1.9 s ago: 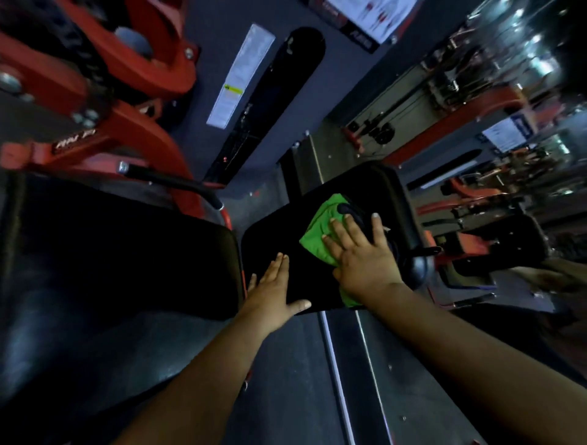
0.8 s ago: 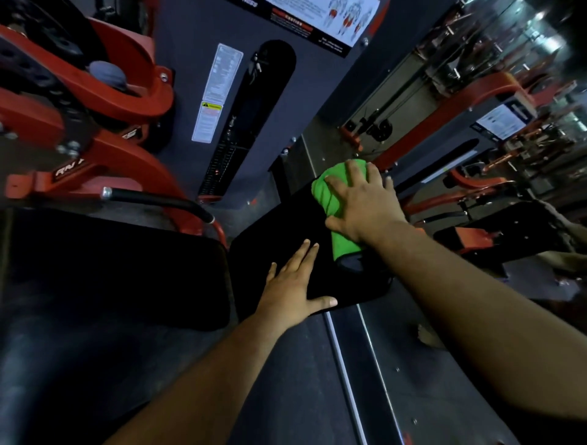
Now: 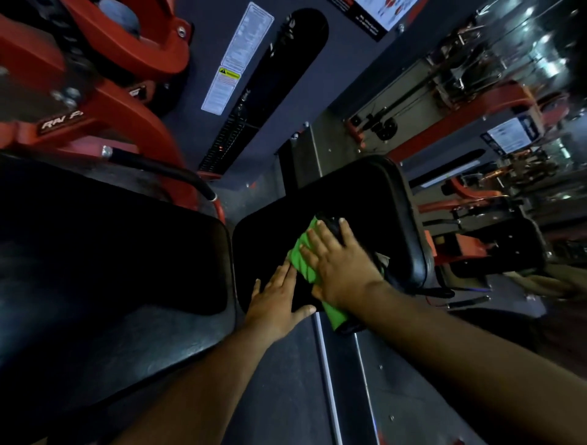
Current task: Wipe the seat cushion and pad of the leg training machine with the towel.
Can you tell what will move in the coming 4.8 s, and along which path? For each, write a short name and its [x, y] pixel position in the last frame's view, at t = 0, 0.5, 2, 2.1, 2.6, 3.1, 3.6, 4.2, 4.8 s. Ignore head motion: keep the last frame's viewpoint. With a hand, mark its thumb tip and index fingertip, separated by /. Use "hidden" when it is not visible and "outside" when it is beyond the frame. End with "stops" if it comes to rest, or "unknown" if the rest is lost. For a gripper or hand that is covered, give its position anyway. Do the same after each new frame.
green towel with black edging: [321, 268] [292, 264] [255, 295] [270, 295] [369, 268] [282, 350] [25, 389] [157, 338] [165, 357]
left hand: [315, 303]/[292, 259] [296, 307]/[263, 265] [239, 339]/[223, 305] [254, 337]/[239, 297] [340, 324]/[323, 266] [260, 342]/[277, 322] outside [97, 381]/[93, 335] [80, 385]/[86, 341]
right hand: [311, 282]/[302, 238] [285, 276]/[276, 238] [250, 319]/[234, 292] [264, 318]/[248, 291] [360, 304]/[353, 260] [286, 361]/[300, 306] outside/[12, 351] [152, 337]/[169, 310] [154, 355]/[190, 348]

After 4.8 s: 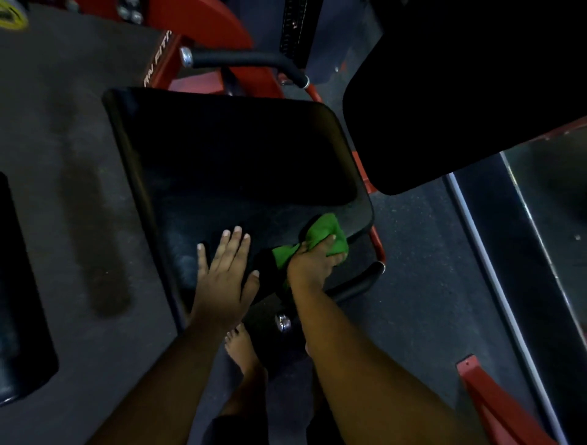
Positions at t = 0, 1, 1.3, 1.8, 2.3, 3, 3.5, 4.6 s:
green towel with black edging: [314, 246] outside hidden outside outside outside outside outside
left hand: [254, 269]/[244, 236] outside unknown
right hand: [304, 244]/[334, 236] outside/[50, 427] unknown

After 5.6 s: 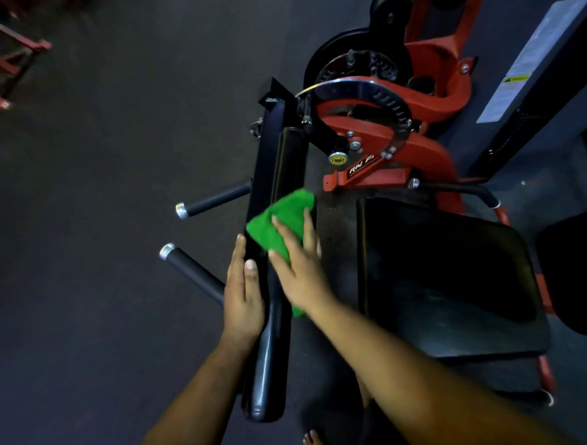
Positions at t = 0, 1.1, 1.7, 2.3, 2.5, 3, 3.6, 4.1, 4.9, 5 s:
green towel with black edging: [284, 237] [262, 411] outside [138, 400] [178, 344] [237, 287] [242, 267] [255, 222] [248, 258] [248, 263]
left hand: [250, 261]/[243, 239] [247, 410]/[245, 392] outside [128, 383]/[135, 363] [169, 334]/[168, 322] [230, 286]/[232, 275] [239, 244]/[242, 236] [241, 232]/[245, 226] [238, 240]/[242, 235] [238, 245]/[243, 242]
right hand: [269, 249]/[273, 217] [254, 429]/[257, 386] outside/[234, 432] [145, 367]/[166, 359] [178, 320]/[217, 308] [230, 281]/[251, 263] [234, 265]/[251, 250] [248, 221]/[258, 208] [240, 262]/[252, 247] [240, 265]/[253, 249]

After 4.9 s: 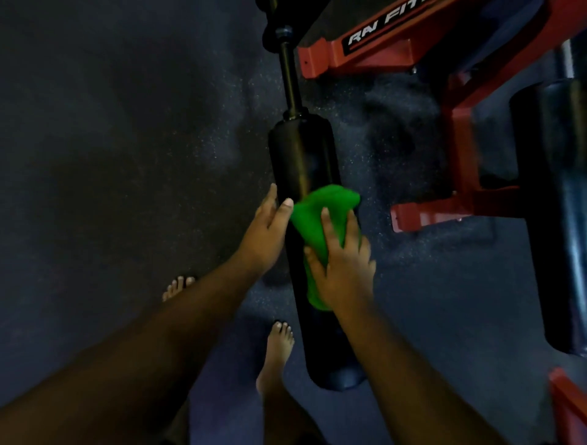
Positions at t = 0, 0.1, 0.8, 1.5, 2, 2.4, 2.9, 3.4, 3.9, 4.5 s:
green towel with black edging: [326, 237] [330, 248] [313, 242] [295, 175] [327, 326] [309, 174] [329, 209] [338, 316] [334, 362] [316, 277]
left hand: [288, 202]/[274, 185] [297, 214]/[280, 200] [286, 256]/[266, 239] [270, 220]/[252, 209] [280, 240]/[266, 228] [285, 196]/[263, 178] [305, 205]/[289, 186] [308, 260]/[283, 236] [287, 305]/[269, 284] [289, 289]/[266, 268]
right hand: [306, 249]/[326, 211] [307, 254]/[330, 215] [292, 247]/[285, 210] [277, 186]/[269, 155] [321, 349]/[303, 317] [298, 175]/[312, 134] [322, 195]/[340, 168] [324, 316]/[341, 275] [328, 367]/[310, 341] [307, 292]/[294, 255]

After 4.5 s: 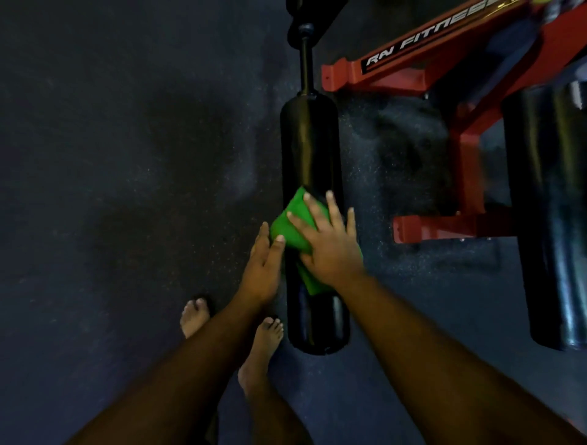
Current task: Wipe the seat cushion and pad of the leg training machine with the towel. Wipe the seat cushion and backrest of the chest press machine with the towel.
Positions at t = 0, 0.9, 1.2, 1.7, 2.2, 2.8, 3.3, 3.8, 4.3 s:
green towel with black edging: [307, 237] [348, 256] [319, 128] [298, 126] [314, 259] outside hidden hidden hidden
left hand: [280, 237]/[263, 222] [304, 188]/[297, 171] [301, 185]/[290, 168] [286, 184]/[268, 167] [282, 245]/[261, 231] outside unknown
right hand: [297, 251]/[289, 213] [343, 240]/[341, 238] [312, 114]/[333, 95] [281, 134]/[279, 106] [291, 278]/[283, 255] outside unknown

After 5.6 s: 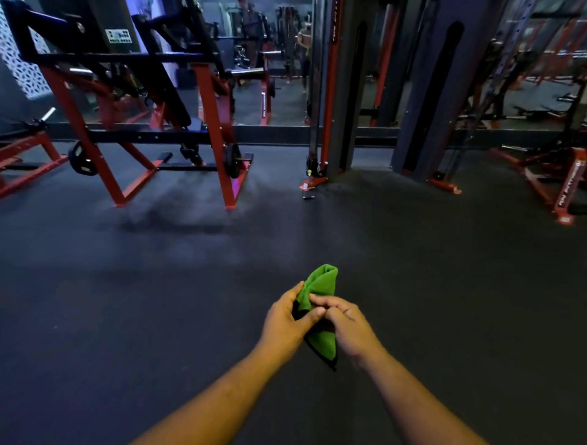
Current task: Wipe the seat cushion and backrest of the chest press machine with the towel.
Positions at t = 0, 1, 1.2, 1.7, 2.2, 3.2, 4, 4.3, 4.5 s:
green towel with black edging: [319, 310] [291, 154] [302, 141] [295, 116] [285, 101] [285, 82] [276, 72] [259, 72] [246, 73]
left hand: [326, 310]/[308, 285] [284, 139]/[279, 133] [298, 137]/[293, 136] [288, 115]/[289, 118] [280, 94]/[280, 96] [281, 76]/[280, 78] [273, 67]/[273, 69] [255, 68]/[254, 69] [242, 69]/[242, 69]
right hand: [324, 313]/[307, 301] [301, 146]/[303, 144] [310, 127]/[310, 128] [301, 102]/[301, 102] [289, 95]/[290, 96] [288, 74]/[290, 79] [277, 70]/[281, 69] [260, 70]/[261, 68] [247, 72]/[247, 71]

